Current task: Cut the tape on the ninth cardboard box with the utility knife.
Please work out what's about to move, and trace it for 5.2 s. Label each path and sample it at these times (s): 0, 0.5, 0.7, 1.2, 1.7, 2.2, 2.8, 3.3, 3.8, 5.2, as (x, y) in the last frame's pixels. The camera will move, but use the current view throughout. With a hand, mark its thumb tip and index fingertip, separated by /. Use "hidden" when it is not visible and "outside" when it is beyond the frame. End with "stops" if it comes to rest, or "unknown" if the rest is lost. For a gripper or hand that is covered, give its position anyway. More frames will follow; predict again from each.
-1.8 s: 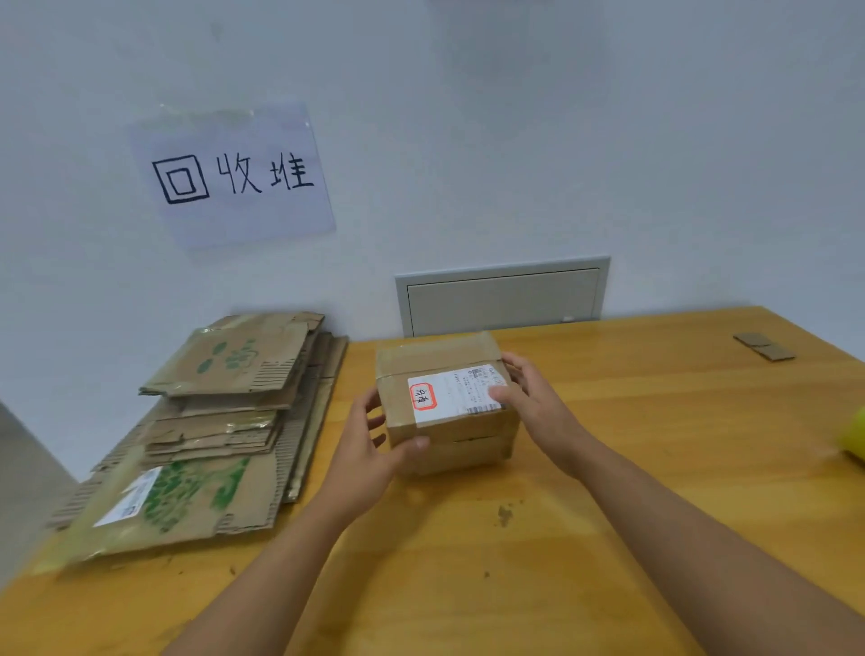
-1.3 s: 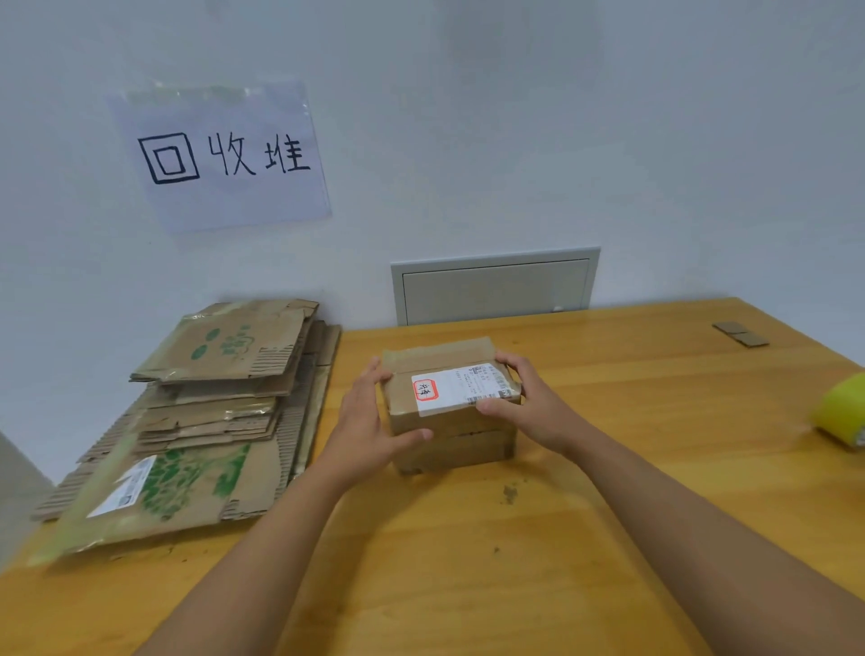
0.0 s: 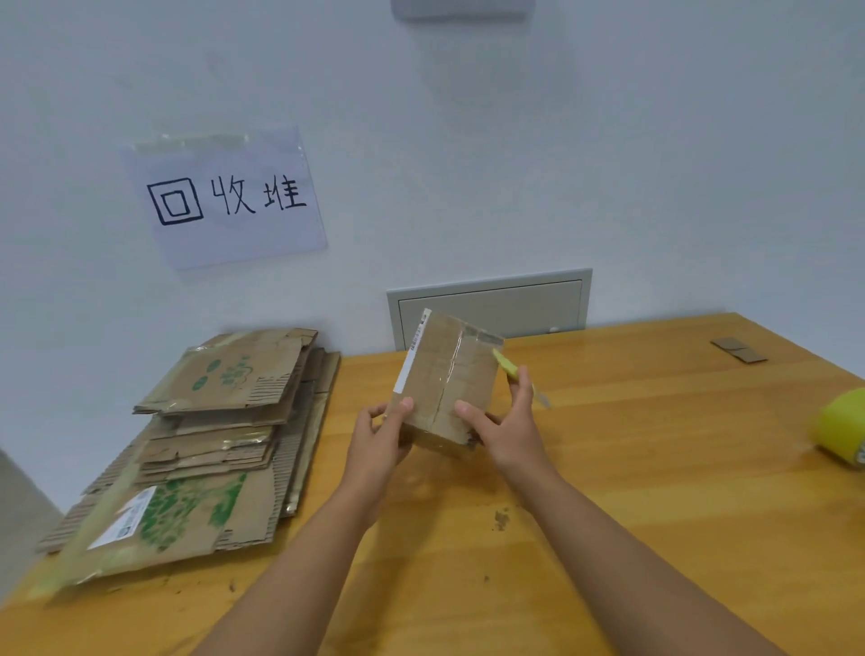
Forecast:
small cardboard box with white label: (449, 380) (430, 379) (432, 405) (444, 444) (443, 445) (441, 446) (440, 445) (441, 446) (441, 444) (445, 440)
yellow utility knife: (518, 375) (506, 353) (496, 372) (501, 386) (451, 387) (443, 394) (439, 395) (440, 387) (448, 403) (480, 413)
left hand: (408, 399)/(397, 400) (408, 417)/(410, 408) (402, 409)/(393, 399) (418, 433)/(421, 415) (432, 442)/(431, 417) (455, 459)/(434, 415) (457, 464)/(434, 413) (460, 463)/(433, 414) (458, 463)/(433, 413) (462, 466)/(436, 428)
right hand: (456, 406)/(521, 361) (447, 393)/(504, 339) (446, 400)/(495, 359) (460, 412)/(503, 376) (440, 391)/(436, 374) (434, 394)/(430, 377) (429, 394)/(428, 378) (431, 387)/(427, 375) (435, 406)/(431, 393) (471, 424)/(472, 444)

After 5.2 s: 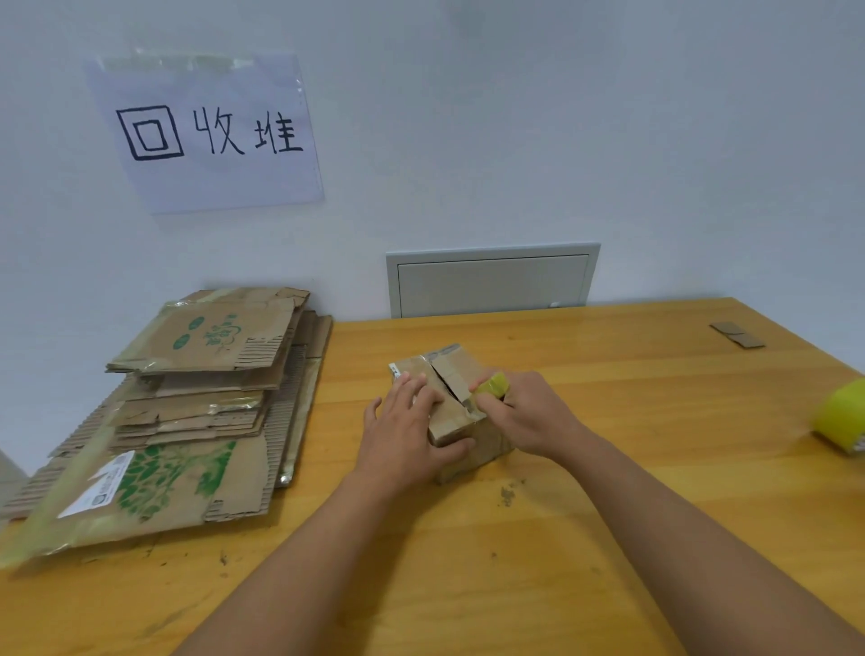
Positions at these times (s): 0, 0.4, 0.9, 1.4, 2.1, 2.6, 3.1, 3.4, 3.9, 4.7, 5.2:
yellow utility knife: (493, 387) (500, 412) (499, 400) (501, 403) (546, 374) (536, 400) (537, 408) (535, 406) (533, 407) (565, 414) (514, 374)
left hand: (469, 441)/(442, 400) (471, 440)/(442, 399) (474, 442)/(452, 385) (475, 406)/(459, 399) (512, 445)/(477, 385) (495, 430)/(472, 379) (498, 424)/(473, 376) (497, 422)/(473, 376) (498, 421)/(473, 376) (498, 422)/(479, 376) (491, 444)/(489, 390)
right hand: (483, 398)/(485, 419) (491, 415)/(479, 405) (482, 388)/(468, 370) (484, 391)/(469, 369) (539, 369)/(523, 376) (523, 396)/(522, 387) (527, 402)/(528, 395) (525, 401)/(527, 395) (521, 406)/(521, 399) (560, 402)/(556, 408) (496, 380)/(496, 362)

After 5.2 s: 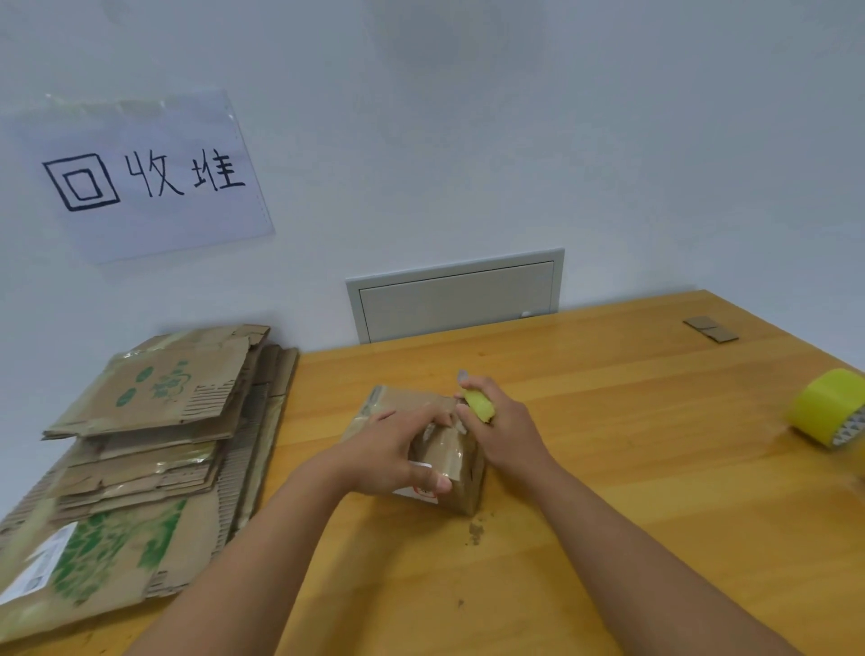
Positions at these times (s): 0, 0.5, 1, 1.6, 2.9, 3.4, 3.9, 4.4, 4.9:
yellow utility knife: (476, 399) (521, 435) (515, 446) (510, 441) (514, 448) (509, 445) (547, 444) (490, 396) (490, 402)
left hand: (452, 480)/(450, 419) (466, 470)/(455, 412) (473, 462)/(453, 409) (473, 463)/(454, 411) (472, 460)/(453, 411) (472, 457)/(452, 409) (474, 462)/(456, 410) (467, 473)/(459, 426) (446, 427)/(451, 392)
right hand: (456, 407)/(456, 388) (508, 436)/(498, 414) (496, 454)/(492, 426) (497, 446)/(491, 415) (504, 451)/(501, 430) (497, 447)/(498, 425) (543, 445)/(528, 422) (466, 405)/(469, 383) (462, 435)/(479, 381)

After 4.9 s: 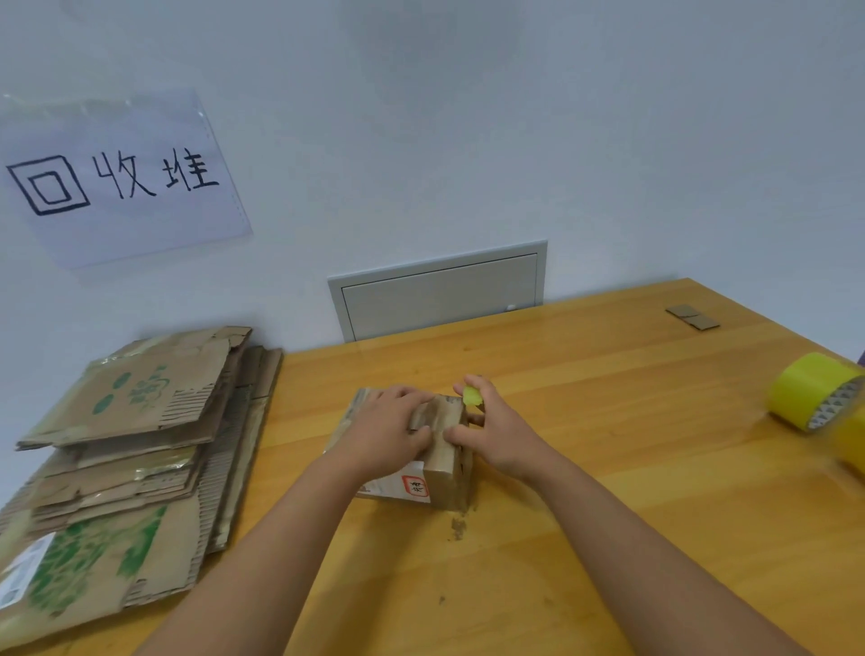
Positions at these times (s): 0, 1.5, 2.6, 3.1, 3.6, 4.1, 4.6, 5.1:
small cardboard box with white label: (403, 446) (393, 461) stops
yellow utility knife: (472, 396) (462, 411) (478, 412) (484, 419) (483, 417) (479, 416) (464, 395) (478, 382)
left hand: (428, 423)/(433, 387) (418, 420)/(435, 396) (420, 413)/(430, 404) (425, 420)/(440, 408) (422, 414)/(427, 395) (424, 411)/(431, 400) (422, 407)/(433, 404) (418, 407)/(429, 404)
right hand: (443, 431)/(460, 376) (433, 455)/(454, 395) (474, 406)/(475, 417) (481, 417)/(473, 435) (482, 414)/(471, 430) (478, 411)/(469, 424) (459, 391)/(455, 395) (475, 375)/(472, 386)

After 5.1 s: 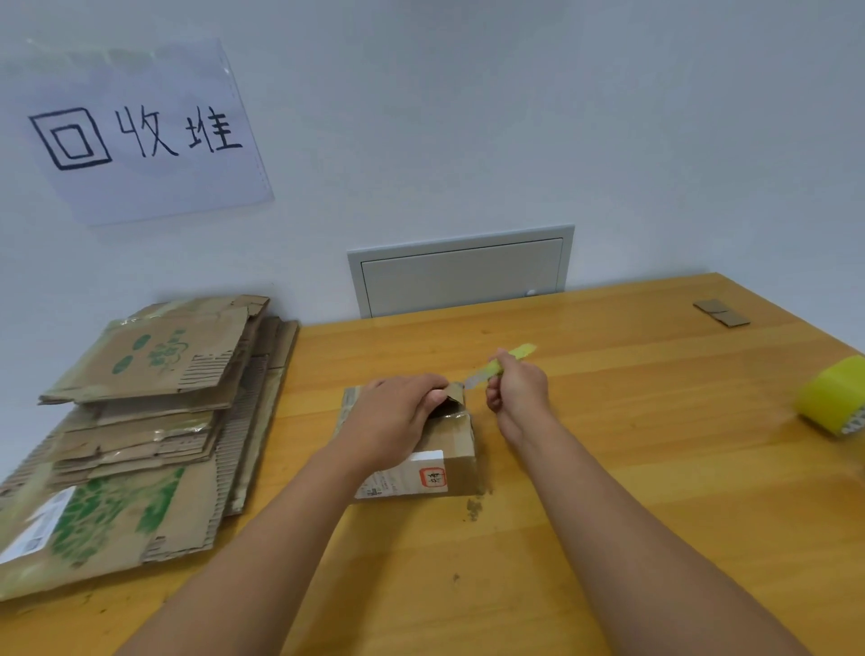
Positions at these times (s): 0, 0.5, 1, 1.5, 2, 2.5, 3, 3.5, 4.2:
small cardboard box with white label: (407, 441) (390, 460) (385, 448) (381, 436) (380, 437) (388, 426) stops
yellow utility knife: (497, 365) (484, 393) (471, 376) (494, 379) (475, 390) (503, 379) (493, 403) stops
left hand: (438, 386)/(448, 384) (414, 409)/(384, 374) (399, 456)/(432, 392) (442, 462)/(427, 405) (444, 464)/(425, 407) (457, 442)/(426, 389) (446, 438)/(432, 389) (451, 433)/(440, 381) (450, 436)/(437, 391)
right hand: (495, 358)/(491, 369) (471, 390)/(461, 380) (450, 380)/(448, 364) (469, 375)/(465, 367) (470, 393)/(453, 390) (496, 383)/(484, 374) (480, 401)/(478, 389) stops

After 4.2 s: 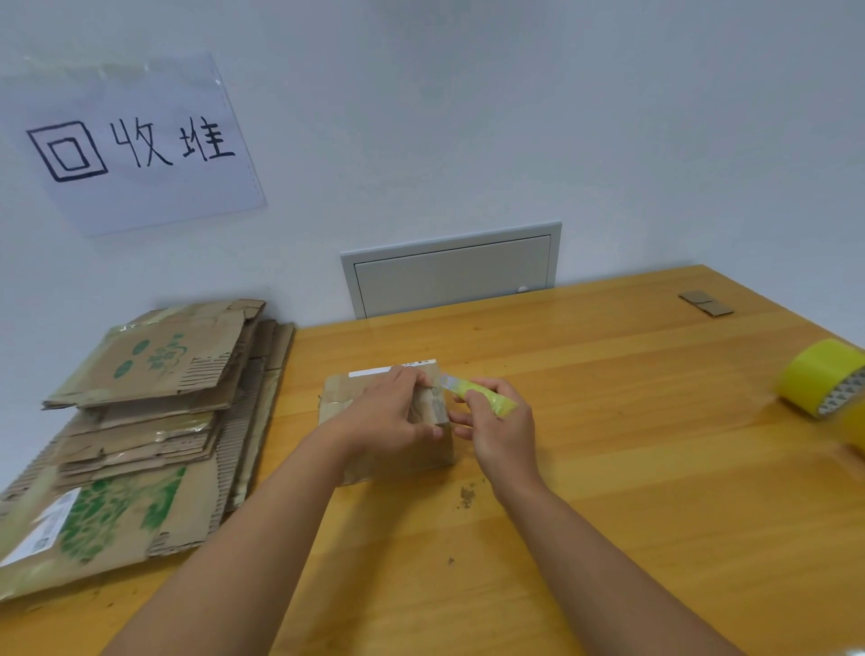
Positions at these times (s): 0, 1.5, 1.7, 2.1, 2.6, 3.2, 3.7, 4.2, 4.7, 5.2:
yellow utility knife: (478, 394) (460, 372) (460, 372) (461, 376) (484, 351) (481, 364) (474, 347) (489, 322) (475, 382) (469, 384)
left hand: (444, 428)/(430, 385) (429, 425)/(425, 389) (447, 450)/(419, 445) (414, 395)/(404, 357) (418, 387)/(424, 354) (419, 378)/(427, 352) (418, 378)/(427, 353) (417, 372)/(413, 357) (401, 335)/(385, 316) (376, 397)/(385, 359)
right hand: (469, 396)/(464, 386) (454, 364)/(450, 337) (455, 363)/(449, 339) (452, 366)/(439, 358) (475, 347)/(462, 378) (473, 362)/(469, 378) (463, 341)/(463, 353) (482, 321)/(474, 311) (433, 392)/(451, 377) (429, 392)/(446, 379)

